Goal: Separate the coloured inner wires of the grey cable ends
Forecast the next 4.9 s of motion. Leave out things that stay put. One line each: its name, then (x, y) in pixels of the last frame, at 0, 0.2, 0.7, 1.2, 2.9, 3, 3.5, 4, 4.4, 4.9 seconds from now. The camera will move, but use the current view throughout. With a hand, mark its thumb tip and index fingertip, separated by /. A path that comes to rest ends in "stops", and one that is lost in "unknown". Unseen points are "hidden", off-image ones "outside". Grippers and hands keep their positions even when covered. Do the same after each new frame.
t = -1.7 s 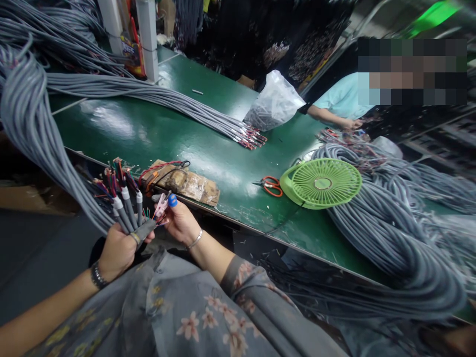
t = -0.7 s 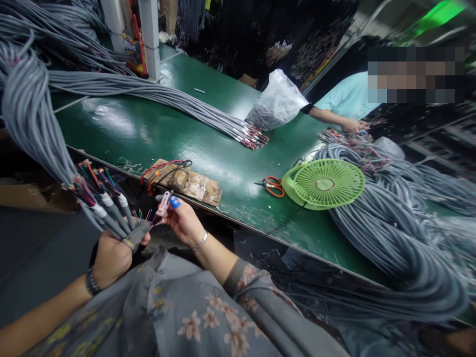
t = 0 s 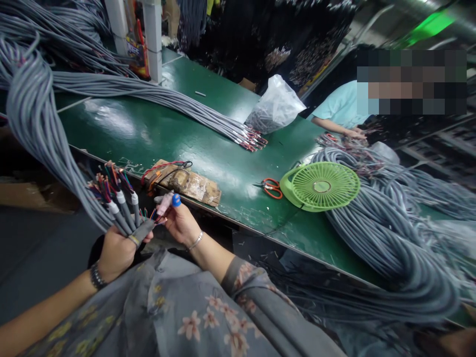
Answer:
bundle of grey cables with coloured wire ends: (123, 213) (117, 216) (129, 222) (121, 215) (129, 221) (136, 223) (121, 215) (118, 210) (124, 207) (126, 208)
left hand: (153, 222)/(148, 229) (150, 226)/(144, 233) (156, 234)/(148, 240) (151, 226)/(145, 233) unknown
right hand: (171, 188)/(160, 204) (167, 211)/(155, 216) (147, 226)/(156, 226) (157, 224)/(161, 228) (149, 230)/(156, 226) (148, 230)/(155, 227) (149, 227)/(156, 225) (169, 198)/(160, 209) (165, 196)/(162, 207) (168, 184)/(161, 201)

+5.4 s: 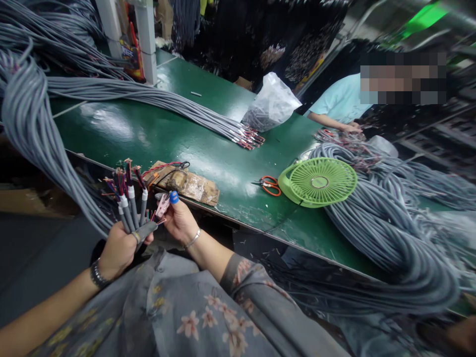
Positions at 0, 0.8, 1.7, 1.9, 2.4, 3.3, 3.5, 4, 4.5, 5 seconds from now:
bundle of grey cables with coloured wire ends: (132, 211) (137, 223) (120, 214) (123, 210) (136, 208) (123, 211) (124, 211) (123, 215) (123, 218) (125, 222)
left hand: (157, 224)/(150, 236) (154, 238)/(149, 244) (150, 228)/(144, 235) (153, 225)/(147, 235) (160, 222)/(152, 235) stops
right hand: (167, 184)/(161, 201) (147, 232)/(156, 228) (157, 228)/(160, 227) (173, 193)/(162, 211) (166, 187)/(158, 202) (166, 191)/(159, 207) (168, 196)/(166, 208) (163, 188)/(157, 197) (163, 218)/(160, 219) (150, 223)/(159, 225)

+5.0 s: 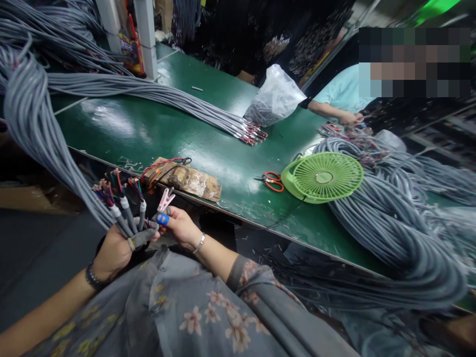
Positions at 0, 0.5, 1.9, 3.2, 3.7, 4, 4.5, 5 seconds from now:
bundle of grey cables with coloured wire ends: (128, 218) (109, 212) (130, 216) (131, 231) (61, 233) (120, 236) (124, 226) (131, 222)
left hand: (158, 234)/(151, 228) (158, 225)/(149, 219) (153, 232)/(146, 227) (147, 251)/(141, 240) (100, 235)/(111, 242) (147, 248)/(141, 253) (153, 232)/(158, 223) (160, 231)/(158, 233)
right hand: (152, 219)/(161, 221) (169, 190)/(164, 205) (143, 225)/(153, 222) (139, 227)/(144, 226) (150, 231)/(147, 234) (150, 244)/(149, 244) (152, 232)/(159, 238) (139, 248)/(154, 251)

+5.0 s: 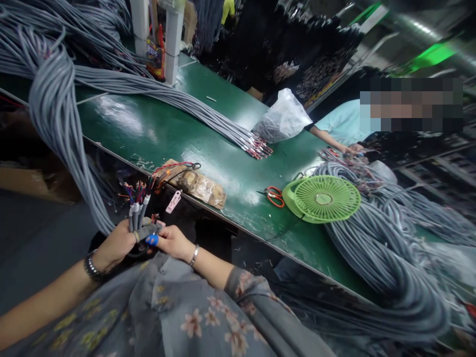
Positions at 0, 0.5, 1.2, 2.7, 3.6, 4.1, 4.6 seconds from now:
bundle of grey cables with coloured wire ends: (136, 217) (145, 220) (129, 212) (137, 219) (140, 220) (129, 216) (146, 224)
left hand: (165, 230)/(160, 232) (159, 233)/(153, 237) (158, 222)/(150, 229) (157, 233)/(151, 236) (152, 236)/(149, 244) (154, 227)/(149, 234) (158, 242)/(151, 249)
right hand: (141, 245)/(153, 250) (146, 225)/(157, 224) (151, 222)/(163, 227) (142, 226)/(155, 221) (145, 228)/(154, 224) (151, 218)/(157, 223) (146, 225)/(158, 226)

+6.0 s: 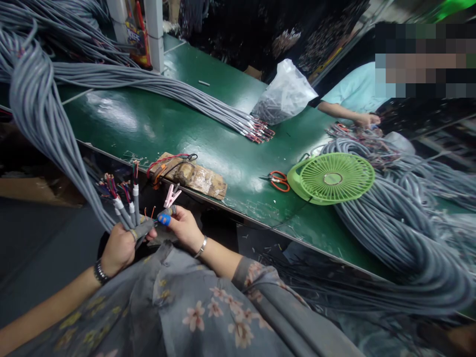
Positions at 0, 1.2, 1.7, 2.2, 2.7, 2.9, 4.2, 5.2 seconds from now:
bundle of grey cables with coloured wire ends: (128, 214) (133, 218) (119, 211) (140, 202) (149, 200) (144, 203) (135, 208) (136, 213)
left hand: (156, 224)/(153, 231) (156, 228)/(153, 237) (152, 219)/(147, 230) (167, 223)/(155, 232) (172, 217)/(162, 230) (169, 220)/(158, 235) (166, 221)/(159, 233) (164, 224)/(158, 231)
right hand: (153, 219)/(164, 218) (151, 224)/(160, 220) (168, 206)/(172, 212) (177, 187)/(166, 201) (174, 176)/(165, 192) (179, 176)/(165, 192) (180, 179)/(164, 198) (156, 220)/(160, 215)

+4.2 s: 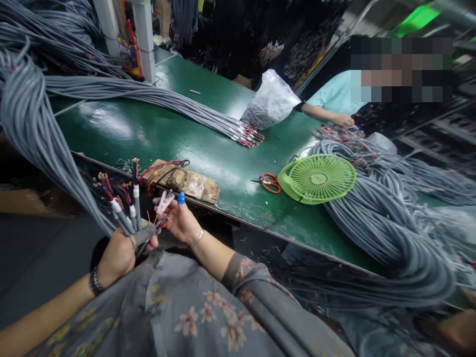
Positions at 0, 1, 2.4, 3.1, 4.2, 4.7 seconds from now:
bundle of grey cables with coloured wire ends: (129, 216) (130, 222) (136, 223) (129, 210) stops
left hand: (160, 228)/(153, 241) (158, 231)/(153, 238) (162, 231)/(155, 239) (160, 223)/(154, 228) (158, 223)/(153, 228) (160, 225)/(153, 233)
right hand: (174, 186)/(159, 204) (150, 228)/(154, 222) (150, 226)/(159, 226) (168, 186)/(157, 202) (169, 186)/(159, 200) (174, 187)/(159, 202)

